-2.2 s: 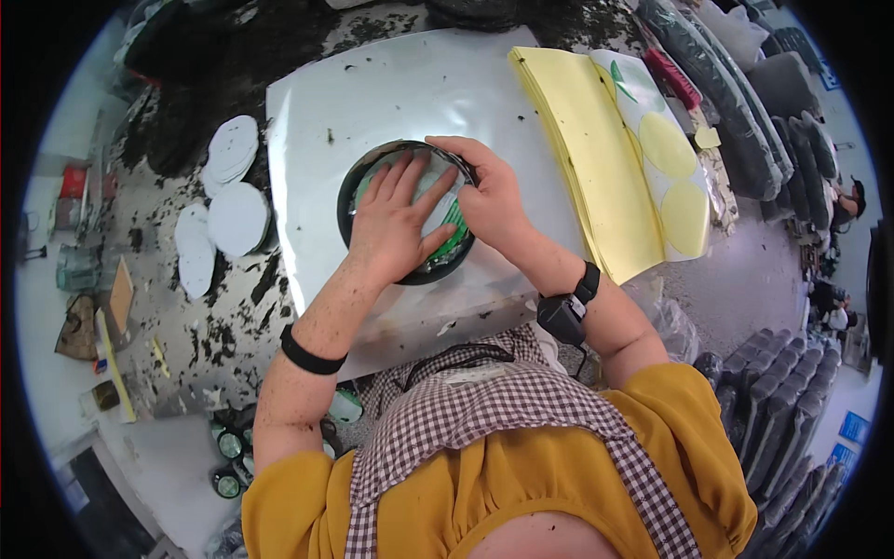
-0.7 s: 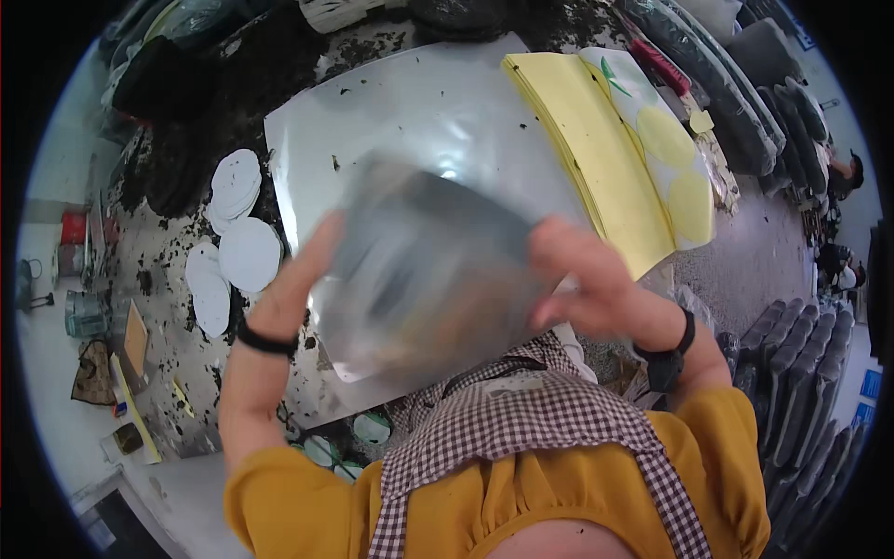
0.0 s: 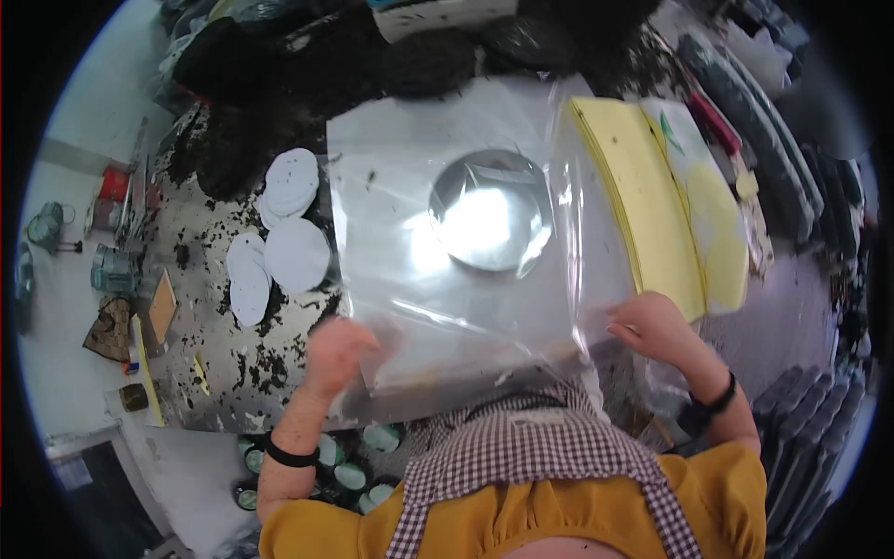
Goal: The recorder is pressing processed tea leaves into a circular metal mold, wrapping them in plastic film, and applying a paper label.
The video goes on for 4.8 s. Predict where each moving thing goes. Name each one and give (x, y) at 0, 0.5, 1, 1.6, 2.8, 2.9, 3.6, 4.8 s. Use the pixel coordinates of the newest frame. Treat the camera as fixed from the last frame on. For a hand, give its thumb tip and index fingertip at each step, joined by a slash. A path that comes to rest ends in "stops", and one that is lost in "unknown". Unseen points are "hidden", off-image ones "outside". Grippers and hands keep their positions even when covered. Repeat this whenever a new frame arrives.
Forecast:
white paper disc: (296, 254) (288, 254) (482, 198) hidden hidden hidden hidden hidden
dark pressed tea disc: (427, 61) (422, 63) (440, 57) (492, 193) hidden hidden hidden hidden
dark pressed tea disc: hidden hidden hidden (426, 57) (489, 236) (488, 235) (495, 231) (496, 217)
left hand: (370, 348)/(370, 334) (307, 297)/(306, 293) (486, 253)/(492, 241) (478, 243)/(468, 176) (496, 297)/(497, 258) (494, 279)/(489, 222) (482, 227)/(472, 193) (528, 245)/(517, 176)
right hand: (627, 307)/(614, 283) (449, 79)/(432, 55) (506, 78)/(475, 40) (516, 231)/(497, 198) (541, 264)/(509, 231) (541, 263)/(509, 227) (547, 198)/(543, 181) (502, 351)/(478, 314)

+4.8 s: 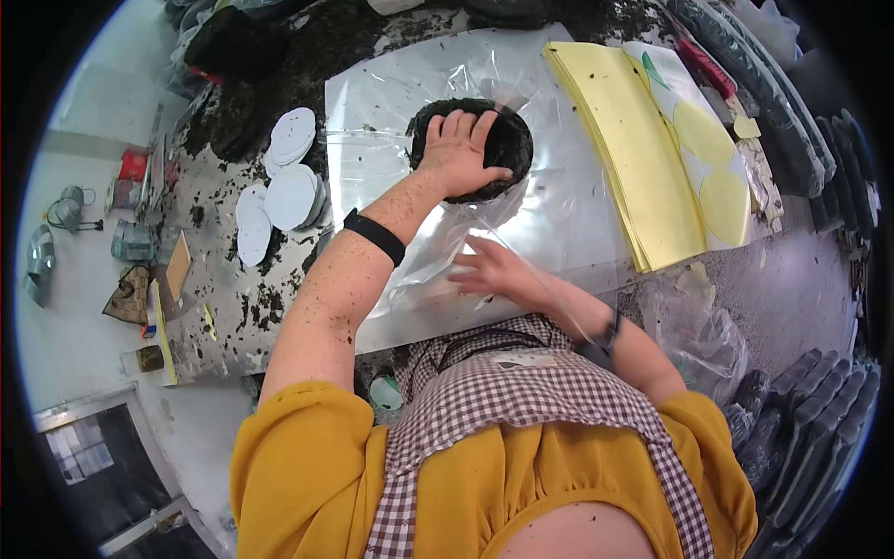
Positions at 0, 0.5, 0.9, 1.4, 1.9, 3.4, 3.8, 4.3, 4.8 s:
circular metal ring mold: (472, 157) (472, 157) (472, 157) (472, 157) (472, 157) (472, 157) (472, 157) (460, 180) (630, 168)
clear plastic film sheet: (475, 217) (481, 192) (438, 148) (487, 174) (491, 152) (480, 164) (477, 159) (457, 180) (460, 188)
dark pressed tea disc: (471, 150) (458, 143) (468, 153) (478, 154) (482, 140) (473, 158) (469, 152) (454, 179) (460, 188)
round green paper label: hidden hidden hidden hidden hidden (463, 146) (466, 145) (459, 177) (456, 174)
left hand: (504, 175)/(489, 111) (414, 154)/(429, 139) (417, 153)/(405, 133) (448, 146)/(449, 130) (517, 188)/(513, 111) (502, 179)/(500, 139) (435, 147)/(402, 101) (505, 194)/(501, 143) (541, 135)/(535, 91)
right hand: (469, 263)/(454, 238) (486, 228)/(536, 132) (452, 171)/(458, 167) (508, 159)/(485, 149) (490, 172)/(482, 150) (513, 182)/(495, 131) (451, 177)/(429, 139) (511, 165)/(474, 139) (681, 178)/(664, 130)

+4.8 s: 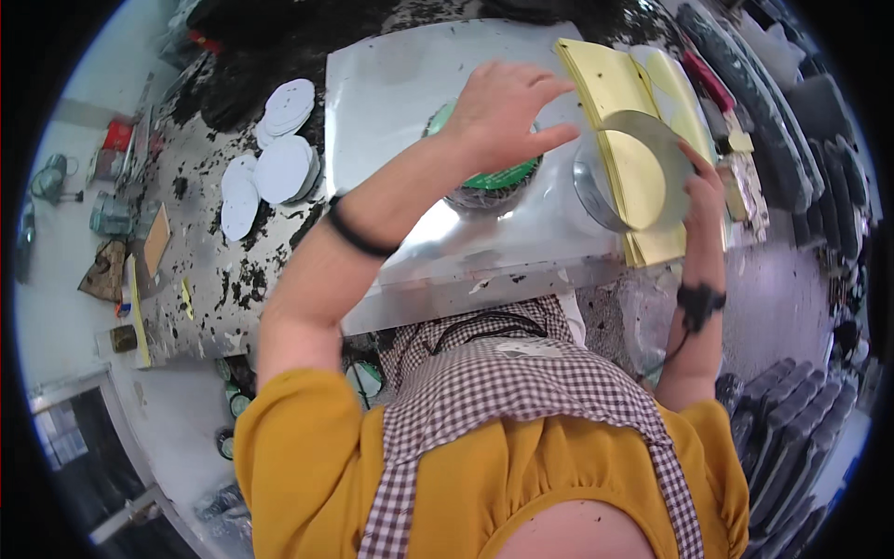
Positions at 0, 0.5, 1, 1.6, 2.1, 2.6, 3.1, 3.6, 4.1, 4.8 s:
circular metal ring mold: (634, 172) (601, 173) (483, 156) (493, 115) stops
clear plastic film sheet: hidden (451, 168) (466, 158) (469, 148) (476, 125) (476, 125) (476, 125) (476, 125) (490, 168) (483, 186)
white paper disc: (282, 169) (282, 169) (282, 169) (282, 169) (282, 169) (494, 97) hidden hidden hidden hidden
dark pressed tea disc: (528, 7) (528, 7) (528, 7) (528, 7) (526, 8) outside (497, 104) (490, 144) (494, 147) hidden
dark pressed tea disc: hidden hidden hidden hidden hidden hidden outside outside (533, 3) (490, 132)
left hand: (571, 126)/(568, 85) (387, 257)/(381, 252) (426, 129)/(432, 122) (359, 231)/(357, 208) (312, 201)/(313, 192) (469, 123)/(479, 107) (501, 123)/(481, 72) (487, 205)/(476, 128) (505, 63)/(535, 93) (484, 164)/(495, 103)
right hand: (682, 187)/(671, 141) (629, 189)/(629, 159) (494, 237)/(504, 222) (608, 203)/(595, 184) (532, 35)/(535, 15) outside (545, 158)/(516, 125) (512, 130)/(499, 116) (571, 21)/outside (535, 166)/(513, 126)

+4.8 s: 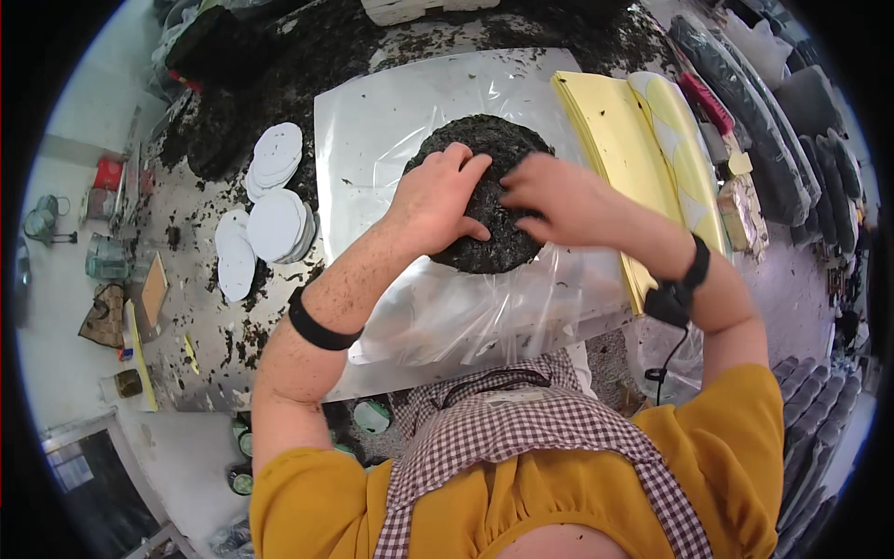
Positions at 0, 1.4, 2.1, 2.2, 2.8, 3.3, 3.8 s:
clear plastic film sheet: (475, 245) (475, 245) (475, 245) (475, 245) (488, 247) (496, 249) (473, 233)
left hand: (477, 229)/(484, 160) (461, 163)/(450, 132) (444, 179)/(450, 133) (447, 186)/(449, 130) (507, 211)/(512, 158) (522, 199)/(502, 137) (521, 472)/(558, 443)
right hand: (530, 227)/(506, 185) (483, 141)/(471, 117) (486, 169)/(465, 137) (509, 135)/(505, 92) (587, 251)/(574, 251) (511, 324)/(490, 320) (485, 216)/(492, 161)

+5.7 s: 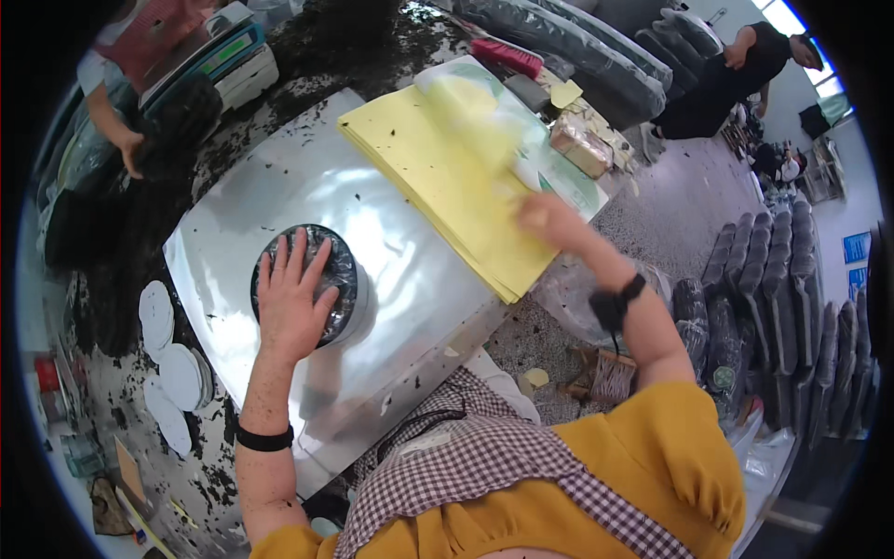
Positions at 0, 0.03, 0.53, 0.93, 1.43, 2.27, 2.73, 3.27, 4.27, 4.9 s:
circular metal ring mold: (310, 285) (310, 285) (310, 285) (310, 285) (310, 285) (310, 285) (310, 285) (310, 285) (296, 384) (423, 240)
clear plastic film sheet: (304, 284) (302, 284) (306, 287) (310, 289) (320, 292) (325, 288) (327, 286) (330, 294) (299, 301) hidden
dark pressed tea disc: (304, 284) (303, 284) (308, 288) (311, 290) (315, 292) (317, 291) (318, 291) (322, 298) (295, 319) hidden
round green paper label: (567, 185) (567, 185) (567, 182) (564, 181) (572, 193) (571, 192) (704, 74) (306, 292) (277, 316) hidden
yellow label backing sheet: (478, 140) (456, 164) (448, 178) stops
right hand: (541, 183)/(545, 166) (531, 198)/(531, 177) (547, 206)/(552, 188) (554, 204)/(554, 197) (573, 183)/(583, 184) (552, 181)/(560, 178) (721, 67)/(708, 68) (344, 290)/(307, 256) (340, 320)/(292, 331) (471, 198)/(443, 175)

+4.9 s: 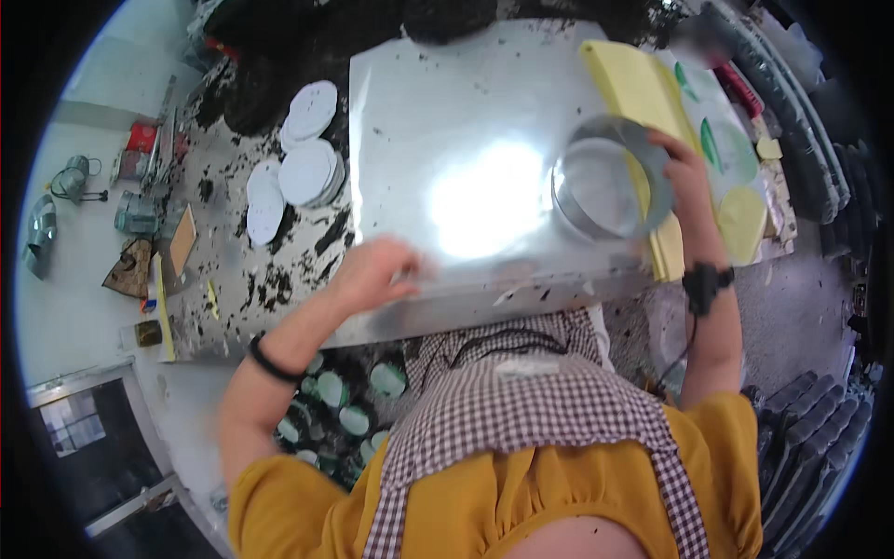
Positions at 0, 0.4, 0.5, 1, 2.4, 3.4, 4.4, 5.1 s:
circular metal ring mold: (612, 179) (596, 150) (426, 219) (483, 142) stops
clear plastic film sheet: (482, 168) (467, 178) (435, 245) (473, 160) (486, 182) stops
dark pressed tea disc: (448, 17) (448, 17) (448, 17) (448, 17) (478, 35) (496, 175) hidden hidden
dark pressed tea disc: hidden hidden hidden hidden hidden (429, 15) (488, 153) (491, 150)
left hand: (416, 294)/(415, 274) (423, 231)/(421, 232) (422, 149)/(421, 154) (396, 296)/(408, 278) (451, 159)/(427, 125) (492, 207)/(482, 156) (481, 188)/(485, 111) (459, 118)/(446, 94)
right hand: (666, 171)/(653, 138) (605, 217)/(606, 205) (533, 267)/(540, 246) (576, 267)/(554, 247) (543, 67)/(510, 38) (449, 47)/(439, 33) (535, 176)/(501, 138) (488, 96)/(482, 85)

